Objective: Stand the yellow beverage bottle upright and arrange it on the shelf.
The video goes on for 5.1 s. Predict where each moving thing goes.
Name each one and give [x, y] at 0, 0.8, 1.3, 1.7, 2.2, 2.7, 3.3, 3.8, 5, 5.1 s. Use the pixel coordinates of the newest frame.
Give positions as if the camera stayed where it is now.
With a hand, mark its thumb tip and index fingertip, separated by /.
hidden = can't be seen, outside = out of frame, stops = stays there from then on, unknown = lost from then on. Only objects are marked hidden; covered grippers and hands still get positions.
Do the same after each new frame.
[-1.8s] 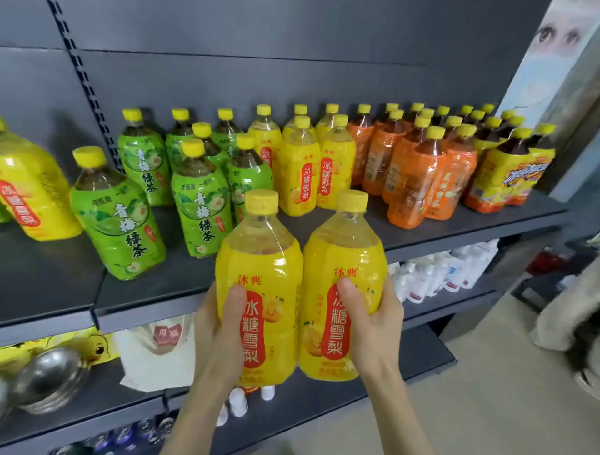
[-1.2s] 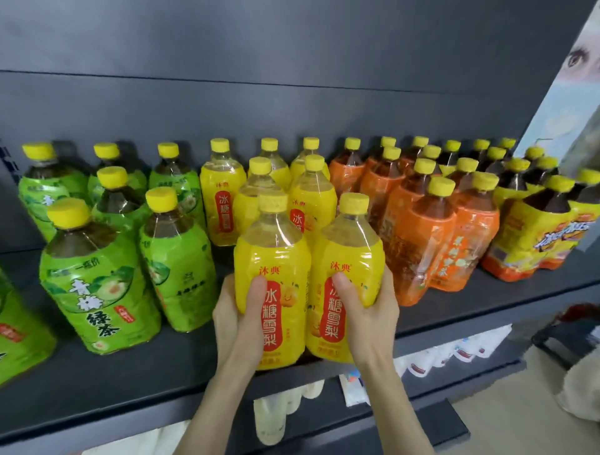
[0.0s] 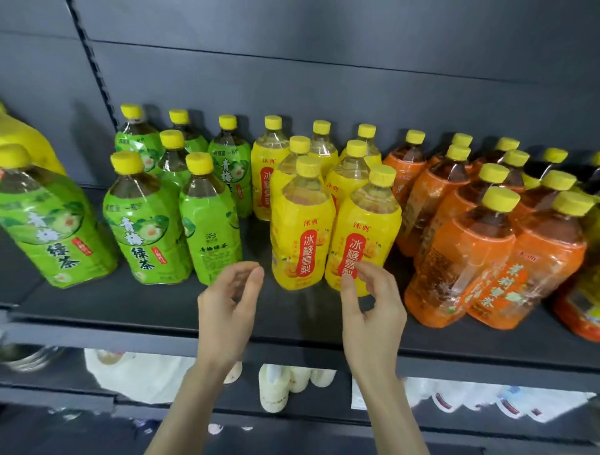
yellow pear drink bottle: hidden outside outside outside outside outside outside outside [276, 249] [281, 245]
yellow pear drink bottle: [26, 145] [26, 145] [26, 145] [26, 145] [7, 165] outside outside outside [347, 261] [349, 257]
left hand: [260, 271]/[263, 264] outside outside outside outside outside outside outside [277, 257]/[259, 226] [281, 254]/[263, 225]
right hand: [347, 275]/[352, 261] outside outside outside outside/[27, 165] outside outside outside [330, 251]/[371, 247] [330, 250]/[378, 241]

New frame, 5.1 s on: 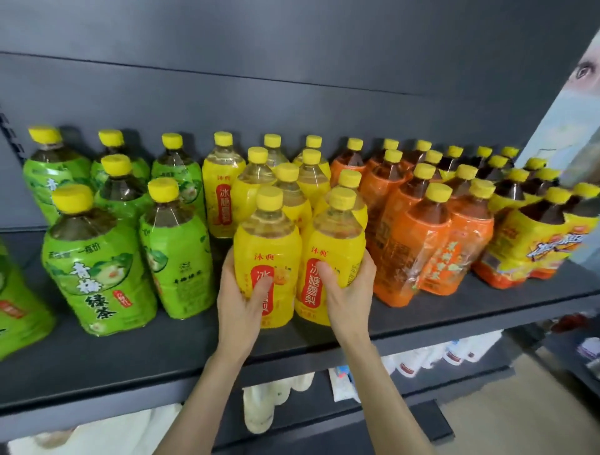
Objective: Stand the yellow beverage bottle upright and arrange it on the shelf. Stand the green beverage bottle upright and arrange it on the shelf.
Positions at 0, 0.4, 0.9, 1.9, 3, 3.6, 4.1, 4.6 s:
left hand: [269, 270]/[239, 244] [271, 278]/[248, 255] [163, 322]/[167, 315] outside outside outside outside outside
right hand: [317, 256]/[349, 240] [319, 267]/[352, 241] [264, 308]/[264, 294] outside outside outside outside outside

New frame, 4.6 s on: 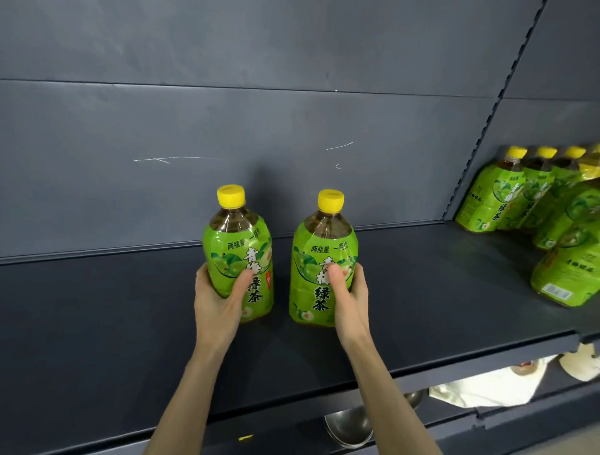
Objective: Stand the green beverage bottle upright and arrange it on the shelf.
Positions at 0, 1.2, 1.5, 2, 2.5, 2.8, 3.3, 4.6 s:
green plum tea bottle: [323, 265] outside outside outside outside outside outside outside
green plum tea bottle: [238, 260] outside outside outside outside outside outside outside
green plum tea bottle: [569, 265] [569, 265] [569, 265] [569, 265] [569, 265] [569, 265] [569, 265] [539, 226]
left hand: [252, 267]/[224, 258] outside outside outside outside outside outside [565, 243]/[516, 220]
right hand: [322, 266]/[328, 257] outside outside outside outside outside outside outside

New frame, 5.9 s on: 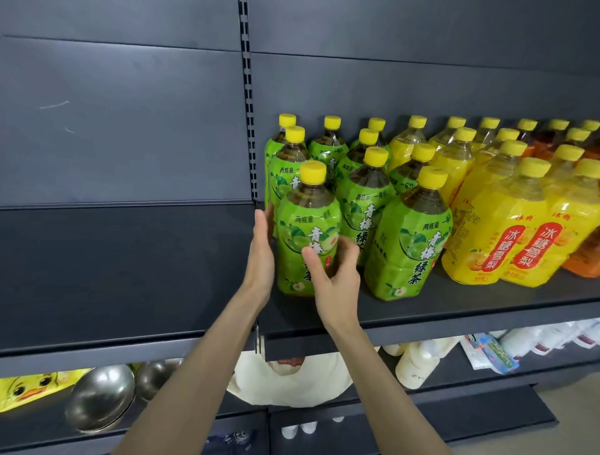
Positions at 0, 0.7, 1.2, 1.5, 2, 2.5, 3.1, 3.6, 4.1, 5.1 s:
green plum tea bottle: [410, 239] [410, 239] [410, 239] [410, 239] [410, 239] [410, 239] [423, 237] [424, 224] [416, 220] [406, 212]
green plum tea bottle: [307, 235] [297, 211] [297, 210] [297, 208] [295, 211] stops
green plum tea bottle: [409, 176] [409, 176] [409, 176] [409, 176] [409, 176] [409, 176] [409, 176] [414, 172] [406, 170] [388, 165]
left hand: [261, 211]/[284, 204] [263, 198]/[277, 195] [265, 195]/[273, 194] [265, 192]/[279, 190] [269, 217]/[270, 215] [352, 230]/[350, 226] [377, 204]/[344, 186] [380, 198]/[343, 172] [374, 214]/[331, 196] [375, 225]/[330, 210]
right hand: [304, 249]/[327, 233] [318, 187]/[314, 190] [318, 190]/[308, 188] [319, 187]/[308, 191] [316, 220]/[323, 214] [432, 236]/[433, 235] [420, 238]/[437, 207] [415, 224]/[434, 199] [407, 220]/[423, 193] [397, 214]/[399, 193]

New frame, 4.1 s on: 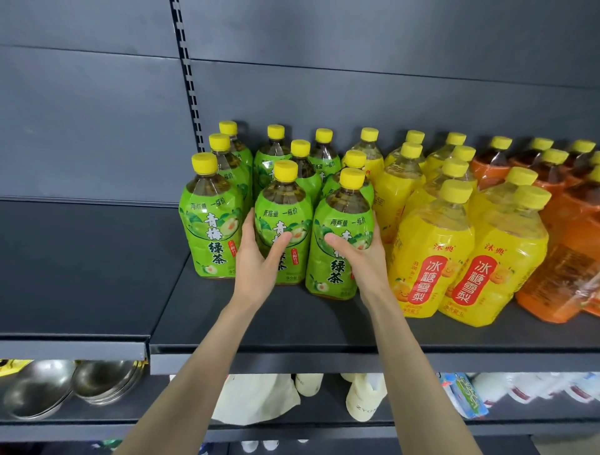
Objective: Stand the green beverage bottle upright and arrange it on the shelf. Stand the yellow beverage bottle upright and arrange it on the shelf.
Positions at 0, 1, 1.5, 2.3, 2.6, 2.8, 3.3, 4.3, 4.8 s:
green plum tea bottle: [341, 239] [335, 230] [332, 230] [325, 229] stops
green plum tea bottle: [304, 174] [304, 174] [304, 174] [304, 174] [304, 174] [280, 177] [279, 178] [277, 179] [274, 170]
green plum tea bottle: [347, 185] [324, 178] stops
left hand: [288, 230]/[253, 208] [283, 241]/[247, 222] [276, 239]/[246, 222] [242, 141]/[237, 136] [237, 134]/[234, 129] [233, 140]/[231, 135] [233, 140]/[234, 133] [229, 140]/[227, 132] [196, 186]/[183, 167]
right hand: [319, 239]/[360, 211] [315, 231]/[337, 209] [317, 235]/[352, 211] [323, 173]/[334, 155] [274, 140]/[287, 134] [262, 146]/[280, 142] [271, 155]/[265, 143] [266, 149]/[271, 137] [268, 178]/[289, 155]

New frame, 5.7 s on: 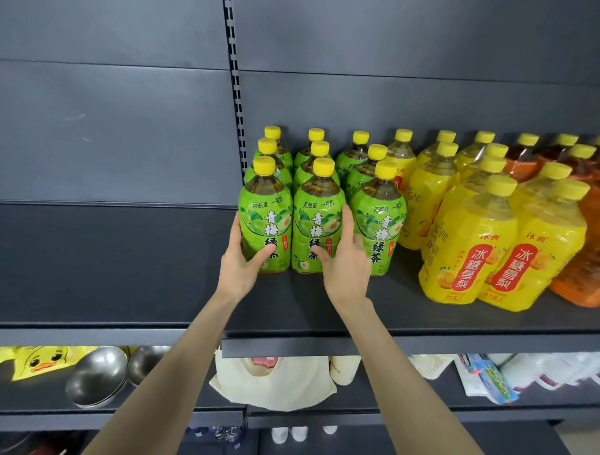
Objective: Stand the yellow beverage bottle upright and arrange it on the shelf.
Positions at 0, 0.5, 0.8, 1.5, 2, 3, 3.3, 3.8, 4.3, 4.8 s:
green plum tea bottle: [378, 221] [378, 221] [374, 224] [372, 222] [370, 221] stops
left hand: [275, 244]/[245, 212] [279, 249]/[238, 222] [314, 245]/[236, 224] [316, 244]/[237, 226] [320, 247]/[240, 229] [344, 240]/[333, 231] [433, 241]/[429, 235] [507, 246]/[437, 220] [505, 250]/[440, 227] [485, 252]/[443, 228]
right hand: [316, 243]/[351, 205] [327, 243]/[364, 212] [361, 229]/[410, 209] [360, 232]/[372, 209] [351, 249]/[388, 213] [431, 242]/[430, 235] [514, 245]/[508, 240] [554, 250]/[579, 236] [565, 239]/[570, 214] [560, 237]/[576, 214]

